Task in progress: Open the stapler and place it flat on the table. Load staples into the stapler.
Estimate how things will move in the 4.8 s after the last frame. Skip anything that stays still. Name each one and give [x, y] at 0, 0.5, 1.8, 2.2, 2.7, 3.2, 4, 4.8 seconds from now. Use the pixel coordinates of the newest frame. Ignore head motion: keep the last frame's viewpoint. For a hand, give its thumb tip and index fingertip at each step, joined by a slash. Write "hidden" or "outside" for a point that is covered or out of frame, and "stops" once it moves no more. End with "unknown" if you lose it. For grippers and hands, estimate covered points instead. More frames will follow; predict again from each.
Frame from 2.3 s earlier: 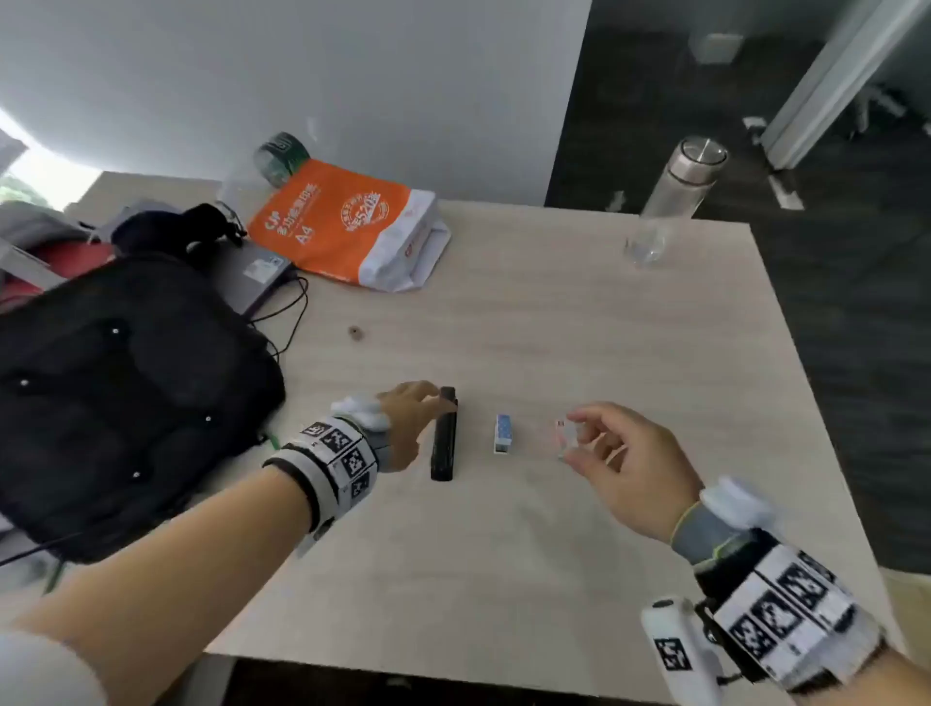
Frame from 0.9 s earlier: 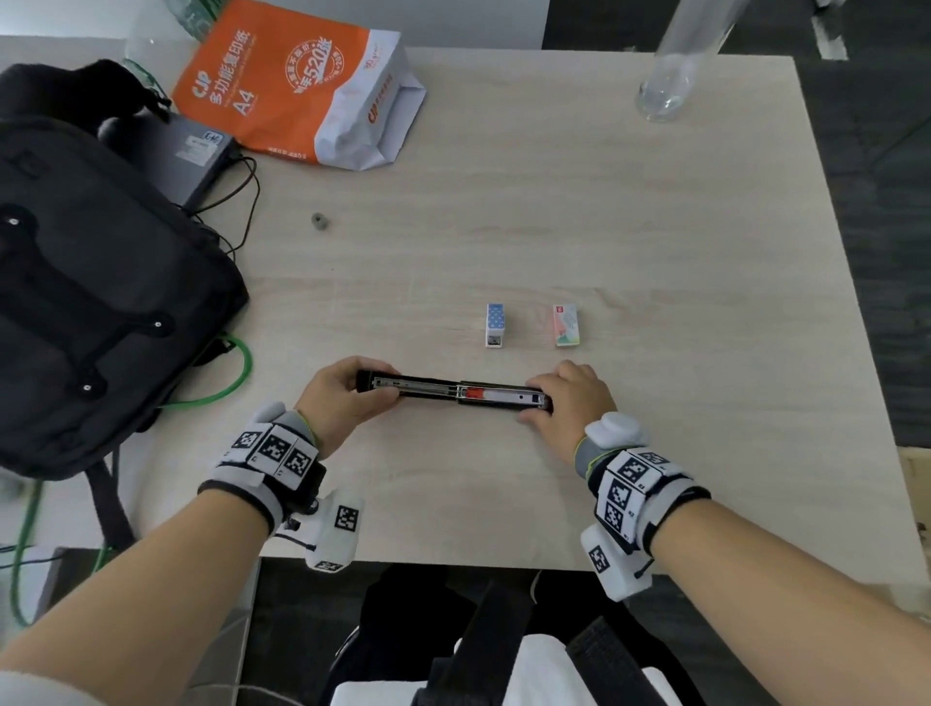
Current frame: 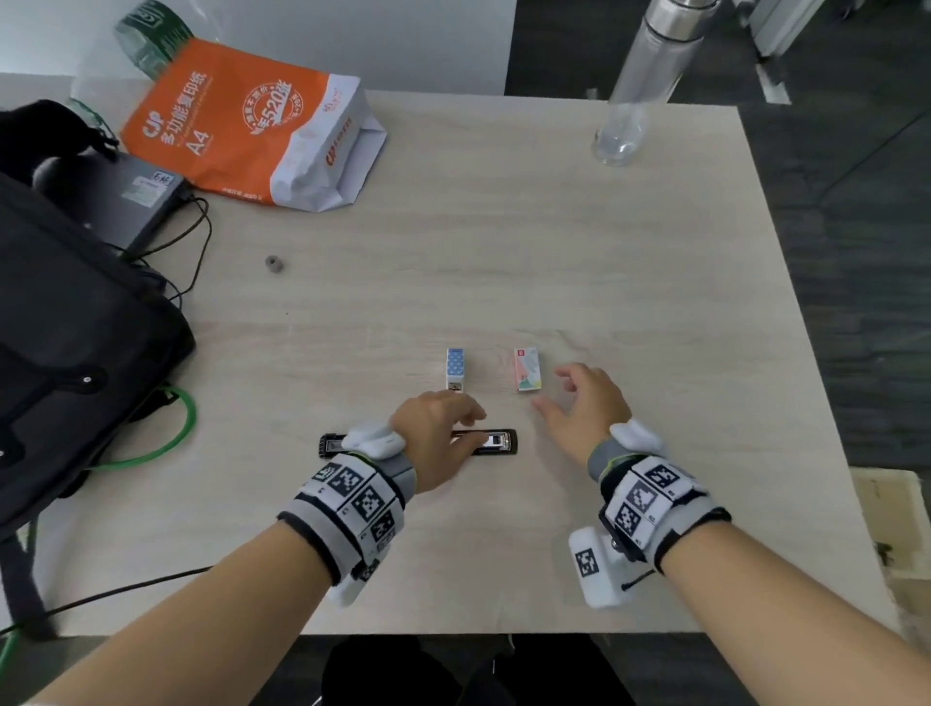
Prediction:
pastel staple box: [527, 368] [519, 389] [440, 498] [438, 498] [436, 499] [430, 502] stops
left hand: [484, 433]/[480, 415] [467, 436]/[465, 418] [427, 526]/[431, 490] [431, 517]/[436, 488] [434, 520]/[434, 488] [436, 517]/[436, 485] [419, 457]/[422, 459] [415, 474]/[416, 471]
right hand: [533, 399]/[556, 375] [520, 407]/[533, 396] [445, 503]/[454, 491] [451, 501]/[453, 492] [451, 501]/[459, 497] [451, 508]/[452, 506] [450, 444]/[458, 437] [448, 458]/[462, 442]

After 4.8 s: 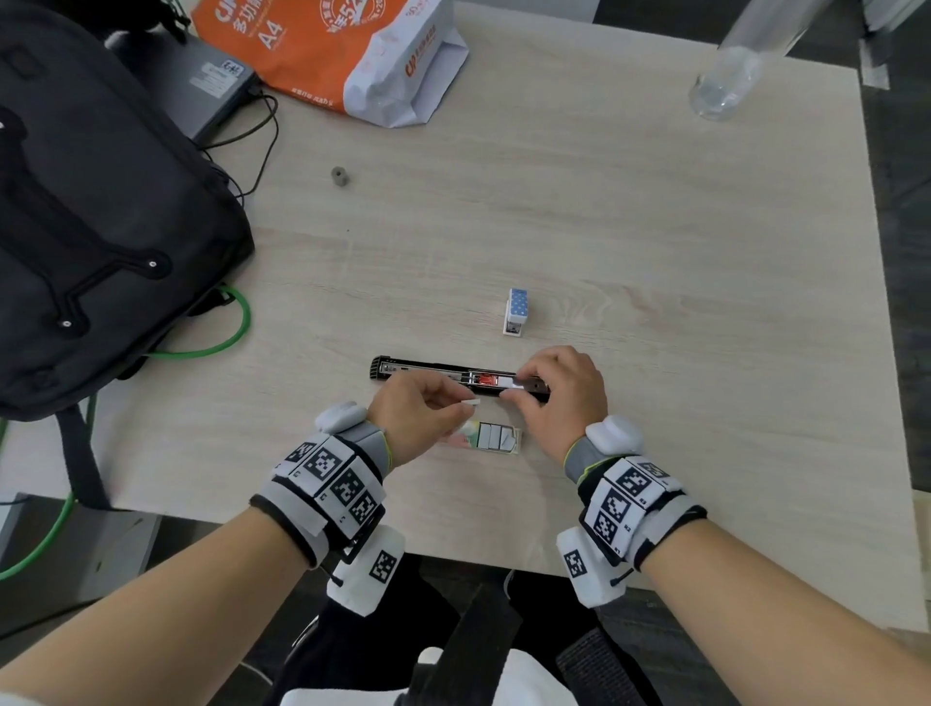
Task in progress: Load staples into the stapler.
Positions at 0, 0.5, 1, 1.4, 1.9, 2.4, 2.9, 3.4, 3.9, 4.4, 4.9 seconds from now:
left hand: [471, 407]/[472, 403] [504, 408]/[512, 374] [488, 389]/[491, 367] [484, 385]/[492, 364] [503, 438]/[495, 414] [489, 463]/[496, 430] [529, 392]/[521, 389] [499, 393]/[499, 361] [494, 385]/[494, 368] [492, 397]/[490, 357] [417, 373]/[417, 351]
right hand: [502, 397]/[518, 384] [506, 414]/[507, 392] [527, 389]/[530, 384] [520, 400]/[532, 396] [509, 438]/[507, 436] [514, 436]/[516, 439] [534, 394]/[527, 381] [541, 394]/[544, 393] [533, 397]/[538, 387] [538, 409]/[548, 391] [550, 407]/[549, 387]

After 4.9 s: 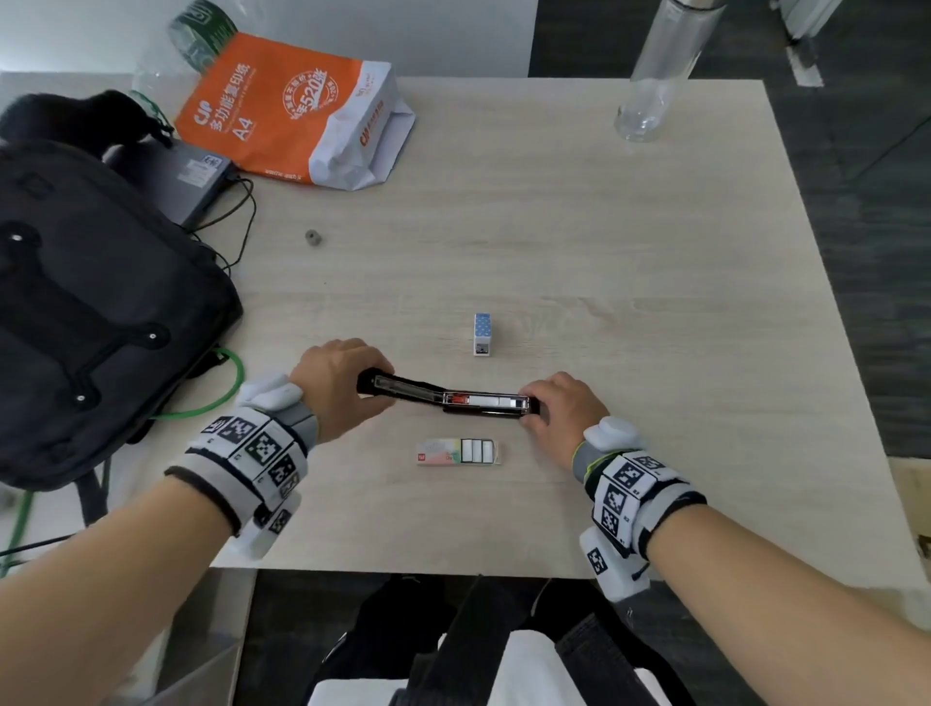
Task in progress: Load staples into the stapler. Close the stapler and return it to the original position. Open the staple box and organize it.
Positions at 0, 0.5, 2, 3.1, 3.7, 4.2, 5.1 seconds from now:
black stapler: [448, 397] [516, 403] [409, 308] stops
small blue and white stapler: [482, 333] [482, 333] [482, 333] [506, 385] [461, 416] stops
left hand: [392, 400]/[389, 380] [518, 410]/[514, 396] [377, 319]/[396, 323] [506, 387]/[506, 371] [442, 429]/[441, 409] [455, 482]/[455, 437] [456, 475]/[457, 430]
right hand: [523, 416]/[521, 398] [523, 425]/[526, 403] [530, 416]/[536, 406] [503, 393]/[513, 373] [488, 422]/[490, 411] [468, 451]/[473, 447] [480, 444]/[487, 439]

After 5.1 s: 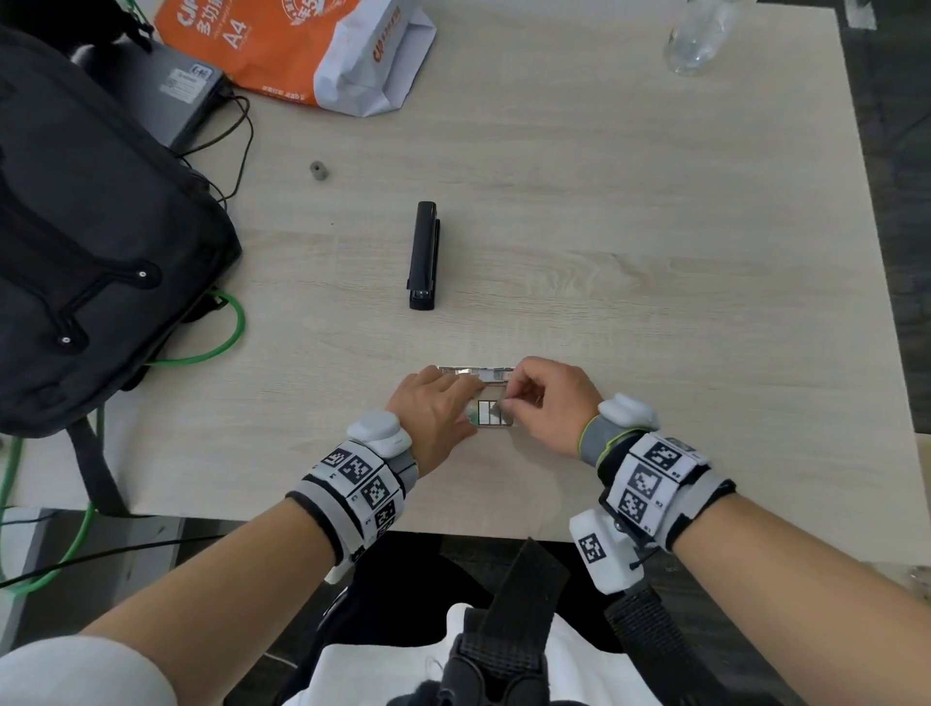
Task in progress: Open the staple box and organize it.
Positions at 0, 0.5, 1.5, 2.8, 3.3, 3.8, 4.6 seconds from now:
small blue and white stapler: [477, 374] [492, 376] [488, 376] [522, 375] [523, 379] [508, 277] [492, 254]
left hand: [473, 436]/[476, 391] [488, 390]/[488, 362] [473, 385]/[476, 368] [532, 376]/[516, 373] [527, 376]/[523, 363] [494, 265]/[515, 270] [489, 325]/[495, 300]
right hand: [502, 406]/[510, 402] [528, 369]/[528, 362] [510, 377]/[509, 371] [555, 382]/[563, 368] stops

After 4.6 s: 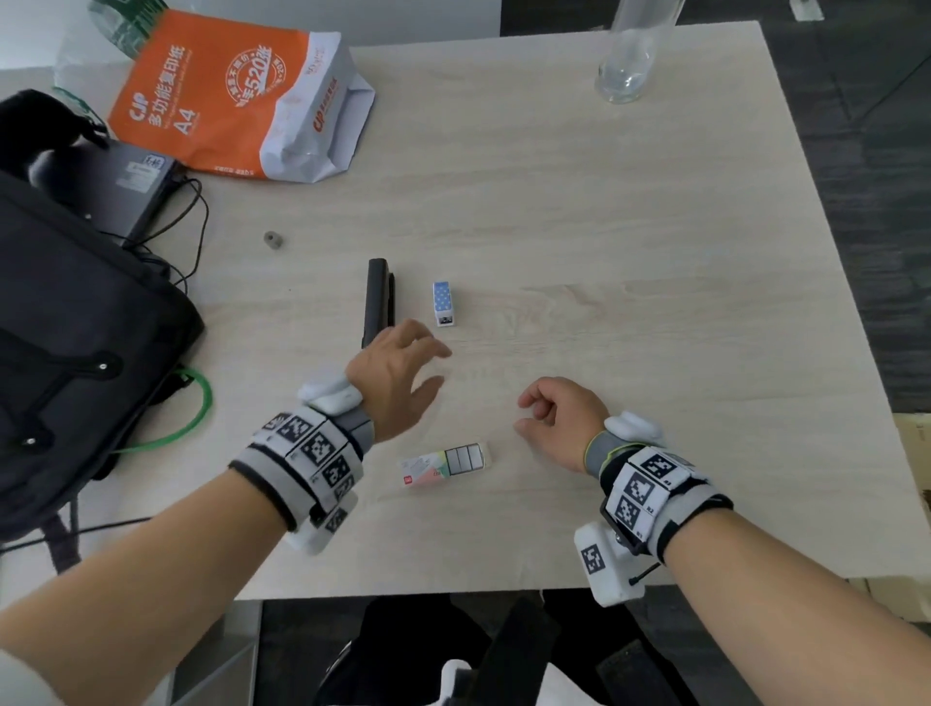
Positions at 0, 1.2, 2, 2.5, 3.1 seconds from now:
pastel staple box: [444, 464] [481, 431] [488, 420] [504, 378] [507, 342]
left hand: [442, 377]/[446, 351] [472, 447]/[471, 418] [483, 436]/[494, 380] [506, 390]/[508, 338] [513, 354]/[512, 309]
right hand: [519, 424]/[523, 410] [500, 421]/[505, 428] [524, 419]/[531, 439] [521, 424]/[532, 440] [521, 427]/[534, 443]

